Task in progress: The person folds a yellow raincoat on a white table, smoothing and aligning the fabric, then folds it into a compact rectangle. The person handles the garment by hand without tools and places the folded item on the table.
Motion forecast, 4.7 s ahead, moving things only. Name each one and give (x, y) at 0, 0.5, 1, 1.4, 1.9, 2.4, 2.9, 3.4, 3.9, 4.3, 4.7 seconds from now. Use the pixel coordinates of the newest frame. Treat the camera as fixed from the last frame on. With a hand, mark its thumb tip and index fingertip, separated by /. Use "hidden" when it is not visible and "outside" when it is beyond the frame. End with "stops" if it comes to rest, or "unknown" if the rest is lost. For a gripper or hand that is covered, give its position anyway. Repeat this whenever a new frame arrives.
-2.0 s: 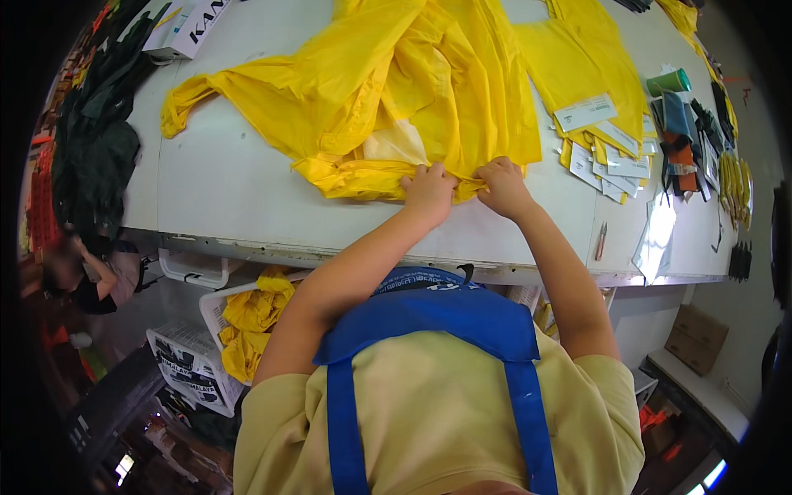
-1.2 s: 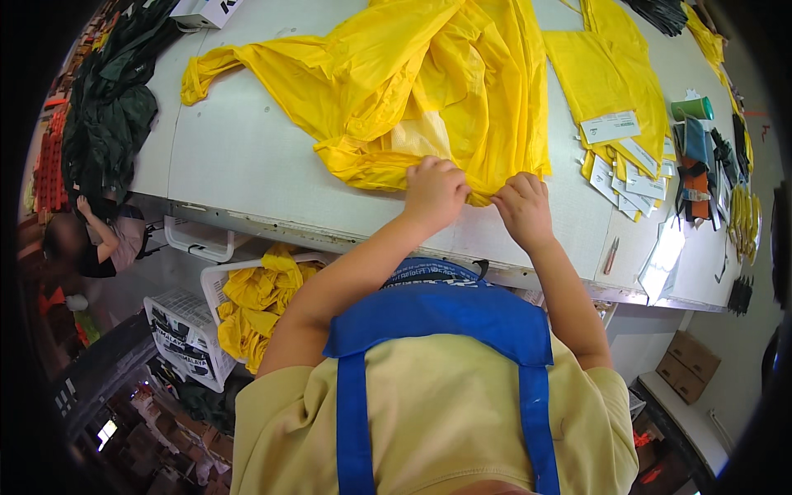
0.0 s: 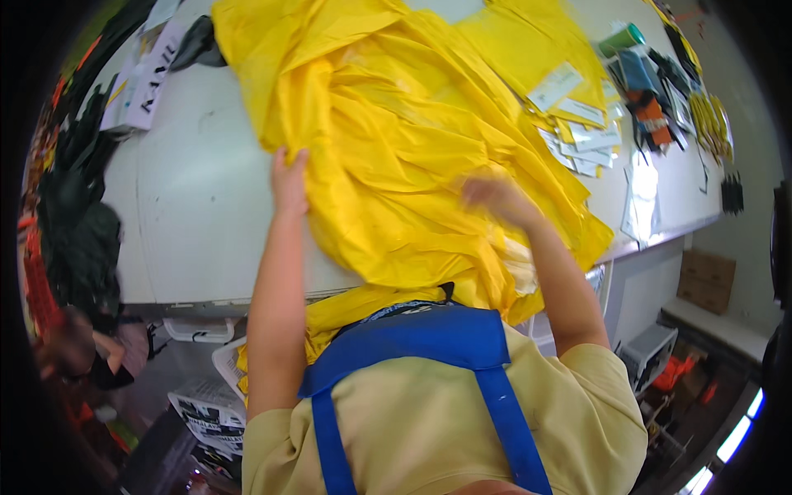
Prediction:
yellow raincoat: (415, 155) (387, 182) (376, 194) (349, 214) (376, 205) (370, 216) (362, 221) (371, 184) (372, 154) (340, 144) (325, 180)
metal thread snips: (587, 222) (588, 218) hidden hidden hidden hidden hidden (359, 323) hidden hidden hidden
left hand: (302, 149)/(291, 139) (248, 239)/(239, 233) (288, 255)/(288, 242) (258, 263)/(254, 243) (310, 256)/(276, 238) (372, 283)/(376, 270) (384, 319)/(390, 308) (304, 136)/(300, 125) (256, 149)/(240, 125) (162, 222)/(155, 223) (312, 181)/(310, 160)
right hand: (484, 209)/(469, 197) (591, 208)/(592, 210) (391, 172)/(393, 166) (402, 178)/(394, 157) (481, 168)/(488, 139) (496, 175)/(503, 144) (493, 183)/(495, 151) (363, 339)/(340, 330) (490, 94)/(505, 84) (493, 94)/(498, 83) (381, 286)/(357, 271)

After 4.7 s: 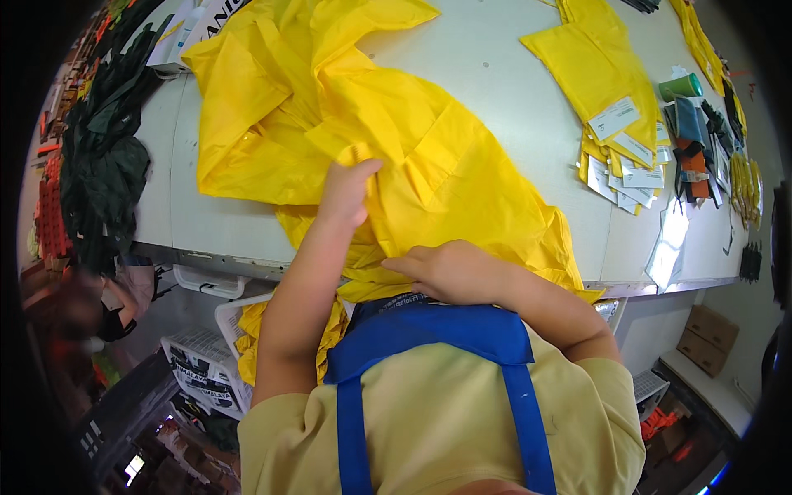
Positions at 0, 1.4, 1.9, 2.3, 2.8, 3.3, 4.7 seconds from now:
yellow raincoat: (384, 161) (368, 187) (336, 195) (306, 189) (364, 151) (364, 161) (321, 188)
metal thread snips: hidden hidden (306, 152) (344, 157) hidden hidden (353, 151)
left hand: (369, 159)/(368, 138) (278, 200)/(284, 185) (308, 216)/(311, 193) (335, 210)/(331, 202) (286, 185)/(282, 177) (284, 135)/(269, 119) (264, 236)/(256, 229)
right hand: (423, 277)/(401, 257) (471, 211)/(466, 199) (310, 164)/(295, 151) (341, 182)/(316, 174) outside (449, 89)/(441, 86) (349, 173)/(343, 162)

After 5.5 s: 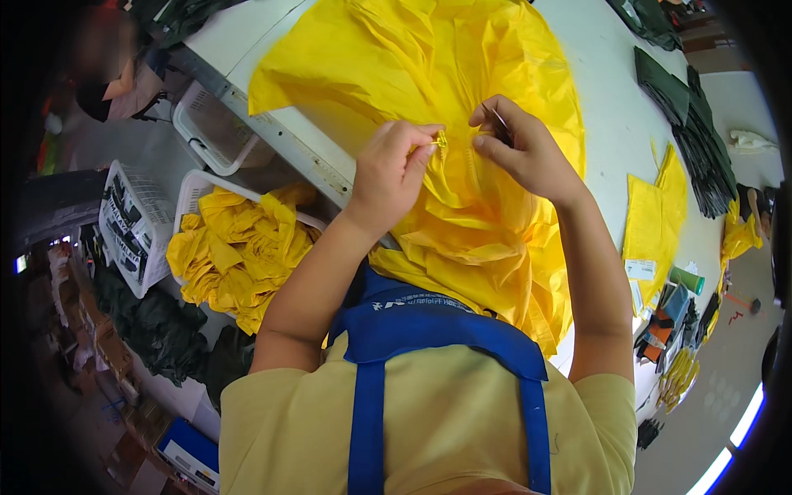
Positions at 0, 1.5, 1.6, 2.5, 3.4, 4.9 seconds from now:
yellow raincoat: (464, 155) (439, 141) (438, 137) (475, 166) (490, 175) (530, 211)
metal thread snips: (500, 126) (537, 179) (542, 176) (468, 140) (486, 149) hidden
left hand: (425, 144)/(422, 142) (289, 122)/(272, 128) (288, 118)/(275, 123) (426, 142)/(434, 136) (454, 157)/(468, 143) (507, 40)/(511, 44)
right hand: (478, 143)/(477, 130) (526, 175)/(530, 163) (527, 174)/(532, 161) (476, 159)/(483, 123) (490, 171)/(498, 134) (601, 284)/(601, 288)

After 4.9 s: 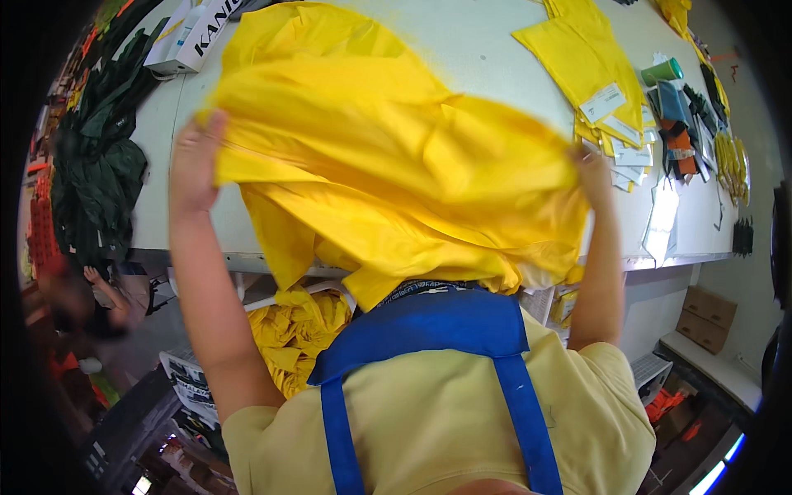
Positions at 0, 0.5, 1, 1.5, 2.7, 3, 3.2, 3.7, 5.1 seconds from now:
yellow raincoat: (402, 167) (425, 151) (457, 152) (413, 113) (441, 171) (442, 173) (443, 170) (449, 168) (444, 152)
metal thread snips: hidden (418, 79) (473, 123) hidden (557, 200) (560, 199) (558, 203) (557, 201) (490, 165)
left hand: (221, 111)/(238, 97) (278, 76)/(297, 15) outside unknown
right hand: (566, 152)/(574, 154) (398, 84)/(393, 93) (458, 135)/(459, 142) (594, 256)/(593, 259) (548, 210)/(553, 208) (549, 209)/(553, 210) (549, 209)/(554, 209) (548, 205)/(557, 210) (482, 176)/(488, 174)

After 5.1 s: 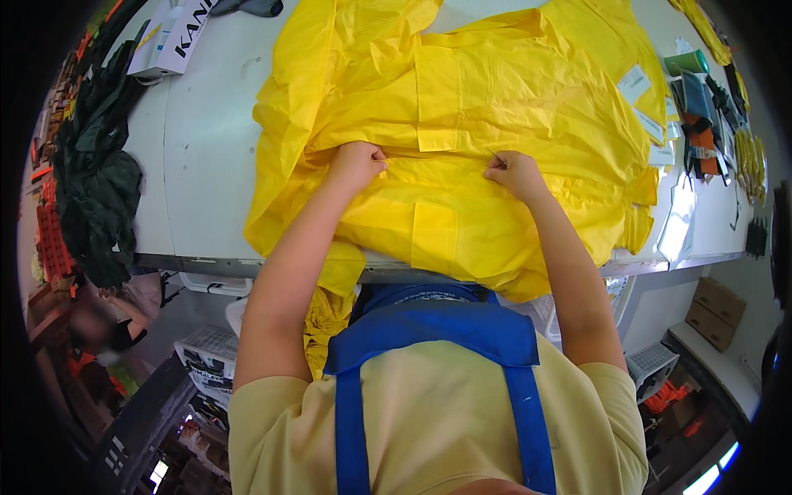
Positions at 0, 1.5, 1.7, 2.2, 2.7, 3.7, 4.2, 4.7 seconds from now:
yellow raincoat: (445, 148) (408, 168) (407, 176) (426, 182) (442, 171) (436, 200) (412, 207) (390, 211)
metal thread snips: (497, 162) (349, 234) (355, 213) (373, 213) (444, 88) (608, 197) (645, 236) (667, 218)
left hand: (386, 167)/(379, 165) (311, 174)/(309, 168) (324, 186)/(324, 175) (342, 223)/(335, 207) (322, 240)/(314, 235) (238, 204)/(215, 177) (223, 169)/(198, 176) (221, 152)/(229, 161)
right hand: (488, 174)/(495, 171) (357, 230)/(347, 225) (354, 214)/(341, 205) (361, 217)/(363, 208) (441, 97)/(445, 86) (631, 220)/(635, 206) (661, 222)/(652, 220) (682, 203)/(673, 201)

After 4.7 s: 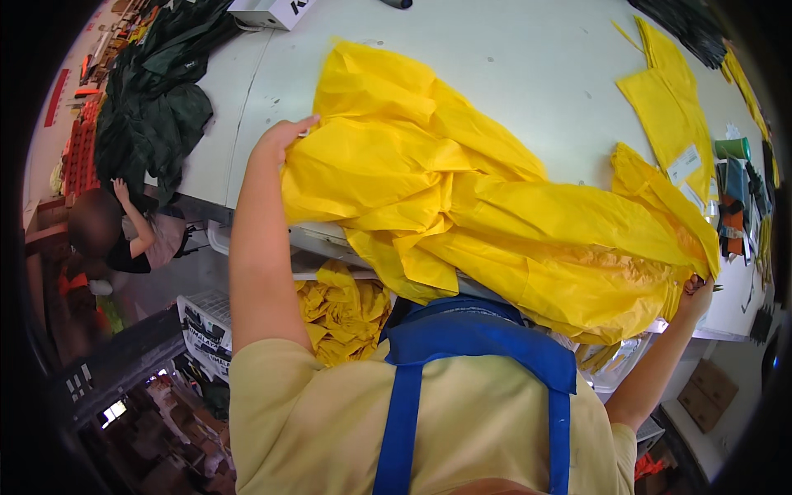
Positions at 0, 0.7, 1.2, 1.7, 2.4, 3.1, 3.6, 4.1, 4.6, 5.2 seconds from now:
yellow raincoat: (483, 223) (468, 228) (447, 217) (468, 209) (517, 227) (614, 305) (644, 189) hidden (544, 108) (515, 134)
metal thread snips: (695, 285) (647, 247) (518, 177) (552, 203) hidden hidden hidden hidden hidden hidden
left hand: (321, 117)/(322, 129) (404, 227)/(412, 214) (407, 246)/(415, 243) (421, 221)/(414, 197) (428, 216)/(424, 202) (73, 144)/(87, 128) (157, 0)/(166, 5) unknown
right hand: (710, 273)/(703, 270) (431, 182)/(442, 169) (489, 174)/(503, 190) (525, 201)/(538, 205) (648, 280)/(661, 290) (758, 312)/(756, 308) unknown

